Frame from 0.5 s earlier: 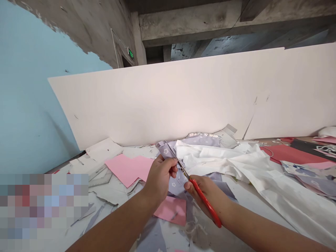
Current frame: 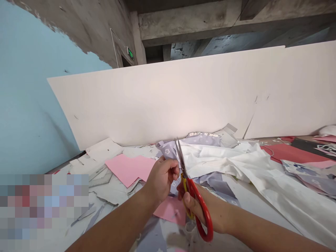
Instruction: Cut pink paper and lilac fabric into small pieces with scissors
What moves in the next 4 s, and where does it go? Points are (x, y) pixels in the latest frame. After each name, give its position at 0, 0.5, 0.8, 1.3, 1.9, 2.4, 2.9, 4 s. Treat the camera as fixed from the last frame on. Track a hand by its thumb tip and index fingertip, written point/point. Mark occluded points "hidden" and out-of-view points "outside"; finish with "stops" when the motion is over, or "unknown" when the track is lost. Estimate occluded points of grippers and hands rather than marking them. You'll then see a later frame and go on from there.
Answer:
red and yellow handled scissors: (188, 183) (192, 183) (196, 197) stops
small lilac floral fabric piece: (174, 175) (178, 172) (186, 175) (196, 206) (185, 211) (189, 215) (193, 205) (191, 202)
left hand: (177, 162)/(174, 166) (183, 172)/(180, 173) (192, 188)/(190, 189) (202, 222)/(195, 201) (182, 204)/(182, 200) (188, 208)/(183, 203) (181, 210)/(177, 212) (173, 205)/(177, 203)
right hand: (182, 192)/(187, 203) (195, 189)/(200, 190) (191, 187)/(190, 187) (194, 205)/(202, 214) (197, 206)/(200, 217) (195, 212)/(199, 219) (204, 194)/(201, 196) (207, 207)/(204, 190)

